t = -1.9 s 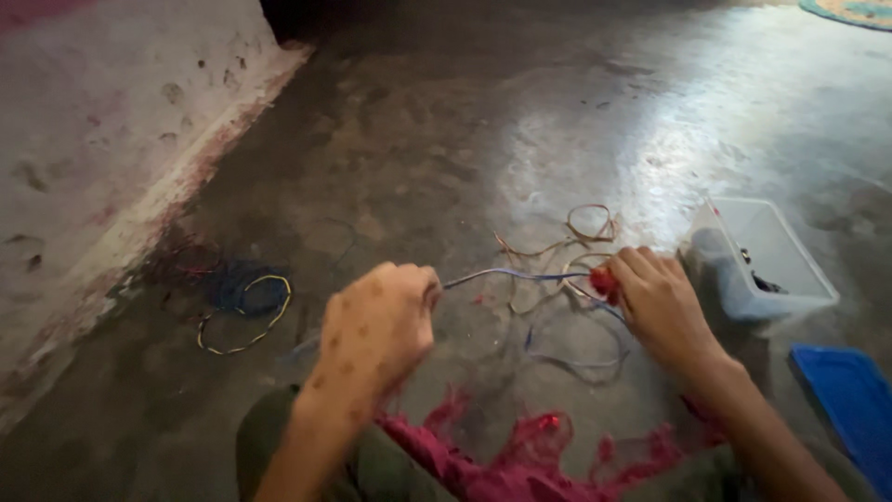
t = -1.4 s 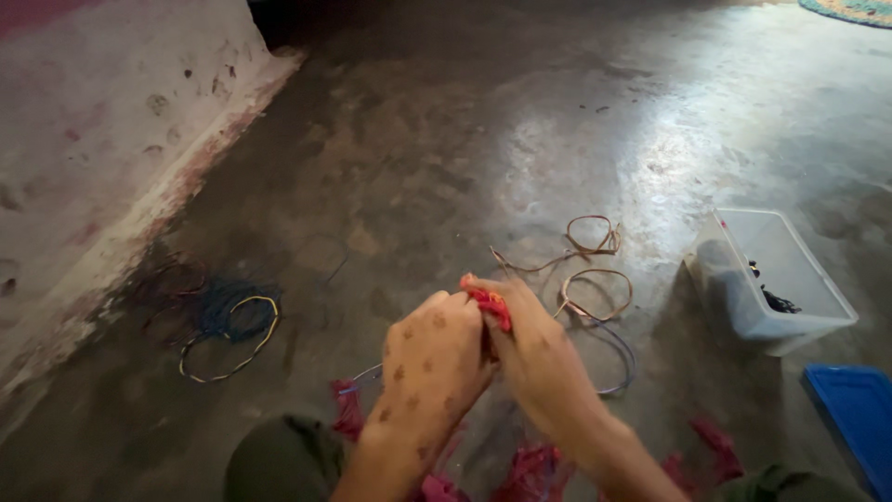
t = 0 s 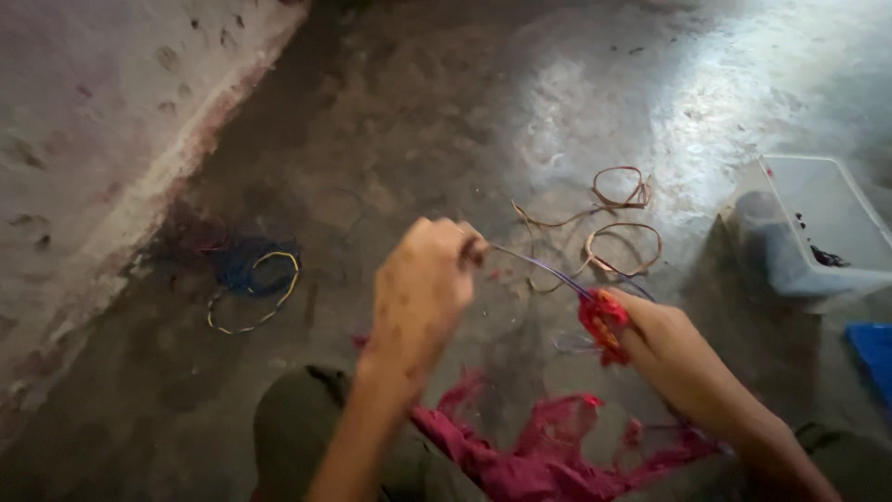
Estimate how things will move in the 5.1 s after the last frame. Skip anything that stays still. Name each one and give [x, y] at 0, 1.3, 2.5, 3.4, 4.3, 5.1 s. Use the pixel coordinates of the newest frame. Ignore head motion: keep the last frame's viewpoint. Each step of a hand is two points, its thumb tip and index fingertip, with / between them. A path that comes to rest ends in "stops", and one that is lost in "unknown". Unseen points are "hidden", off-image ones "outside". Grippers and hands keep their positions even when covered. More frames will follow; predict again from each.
red cloth rag: [604, 323] [560, 294] [609, 338] [600, 328] [602, 324] [609, 325]
blue and white wire: [541, 265] [530, 264] [552, 299] [558, 302] [547, 293] [556, 291]
left hand: [472, 244]/[475, 247] [509, 266]/[513, 254] [505, 294]/[506, 278] [537, 304]/[524, 290] [511, 281]/[497, 273] [523, 281]/[511, 273]
right hand: [610, 319]/[588, 309] [568, 298]/[552, 293] [607, 341]/[608, 352] [604, 329]/[595, 337] [600, 322]/[586, 330] [601, 319]/[589, 336]

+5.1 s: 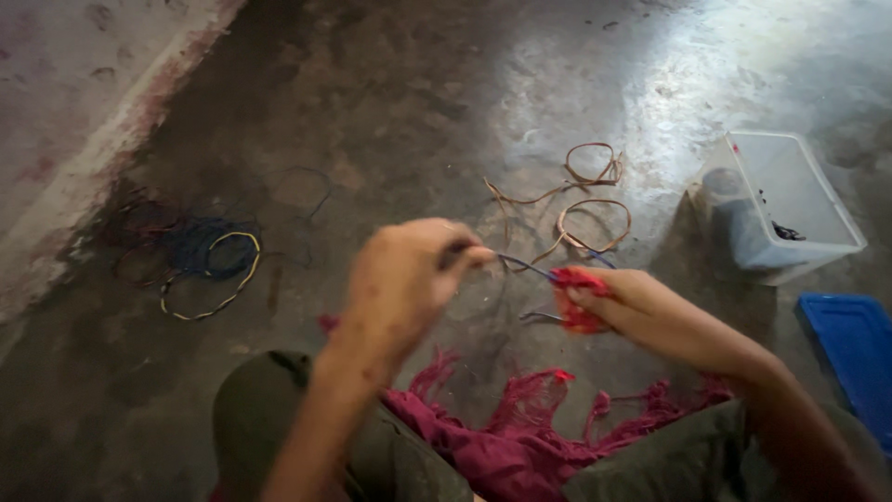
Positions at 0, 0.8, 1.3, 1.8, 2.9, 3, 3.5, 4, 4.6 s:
red cloth rag: [578, 298] [592, 299] [601, 310] [541, 291] [564, 296] [596, 303] [551, 289] [626, 312] [566, 278]
blue and white wire: [525, 265] [529, 263] [531, 267] [544, 330] [523, 269] [524, 260] [538, 326] [527, 278] [531, 257]
left hand: [491, 254]/[479, 246] [487, 256]/[475, 247] [481, 253]/[472, 245] [526, 272]/[508, 268] [504, 263]/[491, 252] [474, 249]/[465, 239] [537, 278]/[524, 269] [449, 255]/[443, 255] [558, 277]/[538, 256]
right hand: [571, 293]/[559, 310] [584, 292]/[578, 315] [592, 305]/[589, 323] [539, 286]/[523, 298] [563, 286]/[559, 308] [593, 298]/[577, 306] [550, 291]/[526, 293] [618, 306]/[607, 316] [566, 277]/[547, 279]

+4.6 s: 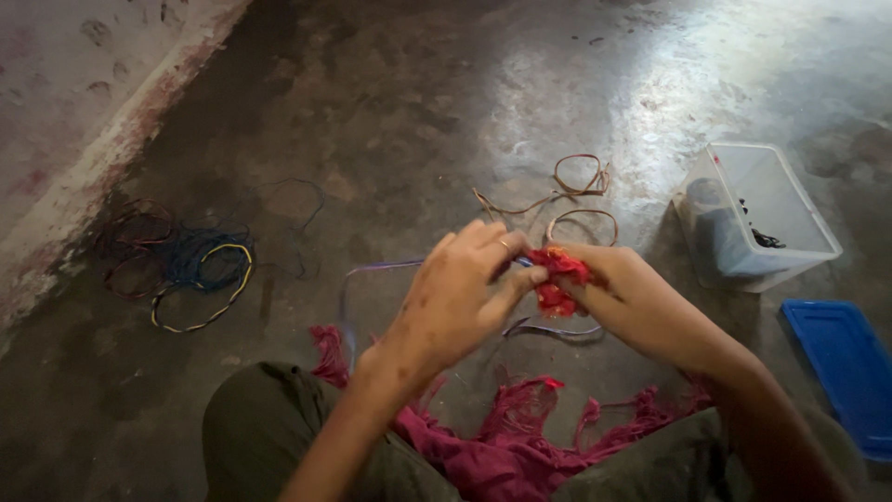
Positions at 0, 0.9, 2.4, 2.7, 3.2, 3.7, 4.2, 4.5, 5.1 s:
red cloth rag: [556, 280] [565, 289] [555, 266] [601, 294] [538, 277] [603, 299] [576, 277] [553, 291] [604, 299]
blue and white wire: [523, 261] [381, 284] [363, 274] [533, 262] [359, 280] [523, 267] [535, 257] [555, 340] [533, 266]
left hand: [549, 279]/[529, 259] [549, 278]/[532, 272] [539, 246]/[521, 243] [487, 243]/[467, 252] [539, 254]/[521, 252] [471, 248]/[453, 258] [521, 271]/[504, 277] [518, 266]/[494, 284] [479, 283]/[471, 279]
right hand: [557, 279]/[538, 282] [566, 294]/[545, 289] [559, 267]/[571, 269] [607, 289]/[605, 287] [548, 263]/[557, 274] [613, 292]/[611, 290] [581, 270]/[577, 265] [562, 286]/[564, 285] [605, 281]/[611, 297]

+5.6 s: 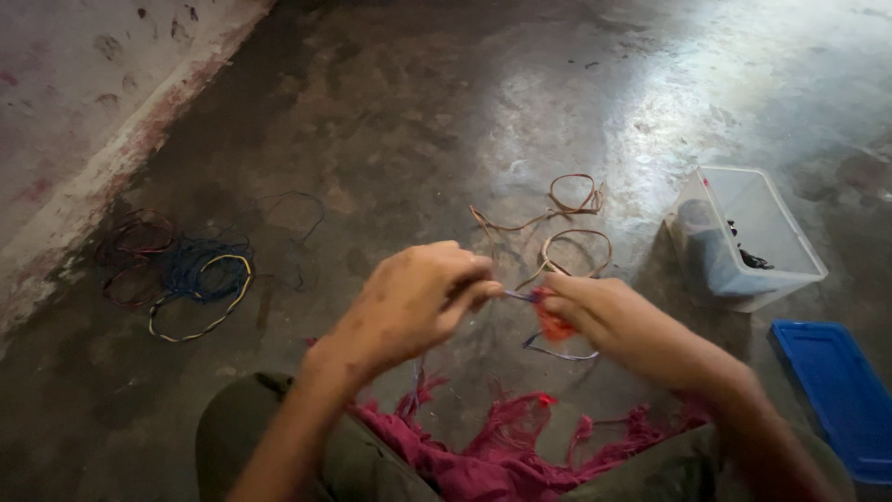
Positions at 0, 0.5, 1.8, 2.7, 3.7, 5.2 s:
red cloth rag: [552, 318] [591, 324] [547, 295] [525, 282] [576, 306] [548, 305]
blue and white wire: [519, 296] [538, 293] [507, 289] [542, 361] [530, 291] [537, 282]
left hand: [498, 295]/[493, 285] [495, 308]/[484, 304] [480, 280]/[469, 277] [496, 266]/[484, 271] [497, 299]/[487, 303] [531, 293]/[531, 293]
right hand: [547, 302]/[547, 309] [588, 298]/[593, 311] [552, 313]/[544, 290] [529, 286]/[532, 300] [577, 308]/[567, 319] [558, 282]/[554, 306]

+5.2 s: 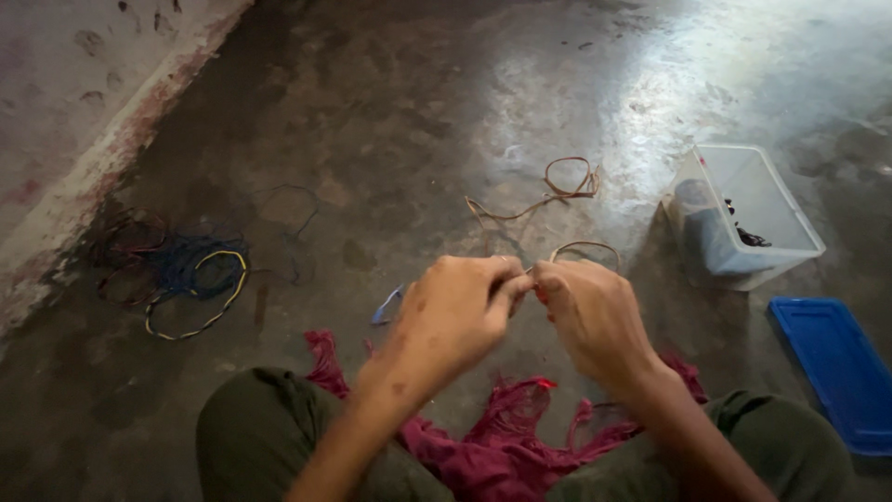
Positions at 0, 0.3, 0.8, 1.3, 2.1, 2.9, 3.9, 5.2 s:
red cloth rag: [541, 294] [623, 290] [620, 288] [617, 286] [605, 276] [615, 286] [553, 288] hidden
blue and white wire: [528, 272] [519, 250] [373, 308] [520, 240] [517, 250] [487, 234] [533, 282] [359, 317]
left hand: [523, 283]/[523, 283] [440, 236]/[438, 257] [516, 284]/[520, 279] [434, 252]/[433, 261] [437, 253]/[433, 268] [374, 220]/[381, 233] [519, 278]/[514, 274] [535, 273]/[528, 282]
right hand: [550, 271]/[547, 295] [635, 264]/[626, 297] [530, 267]/[532, 301] [627, 258]/[621, 293] [616, 245]/[609, 279] [623, 254]/[624, 293] [564, 267]/[568, 290] [562, 261]/[570, 287]

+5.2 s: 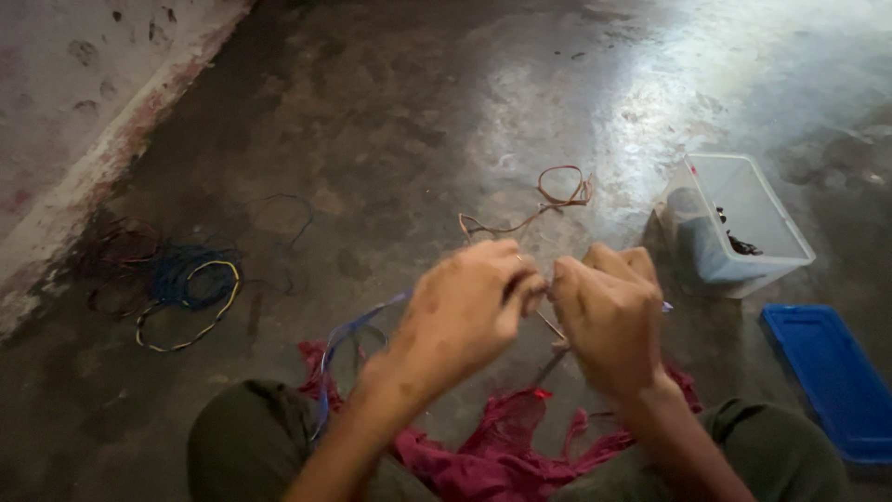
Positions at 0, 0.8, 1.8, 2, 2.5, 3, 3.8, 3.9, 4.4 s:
red cloth rag: hidden [576, 291] [642, 295] [630, 295] [598, 293] [606, 289] [553, 280] [562, 280] [594, 268]
blue and white wire: [355, 323] [541, 278] [532, 271] [537, 279] [544, 268] [539, 268] [531, 260] [536, 267] [555, 286]
brown wire: [544, 211] [542, 211] [543, 213] [541, 213] [554, 210] [561, 211] [570, 196] [570, 190] [555, 201]
left hand: [532, 280]/[525, 288] [510, 267]/[504, 282] [437, 247]/[440, 251] [456, 250]/[452, 255] [502, 260]/[502, 263] [479, 257]/[473, 269] [524, 266]/[525, 266] [520, 272]/[524, 273] [542, 287]/[538, 288]
right hand: [559, 268]/[568, 294] [585, 261]/[591, 301] [648, 262]/[651, 301] [633, 250]/[639, 287] [598, 256]/[606, 299] [603, 265]/[617, 295] [551, 252]/[565, 271] [558, 253]/[567, 273] [626, 227]/[599, 254]

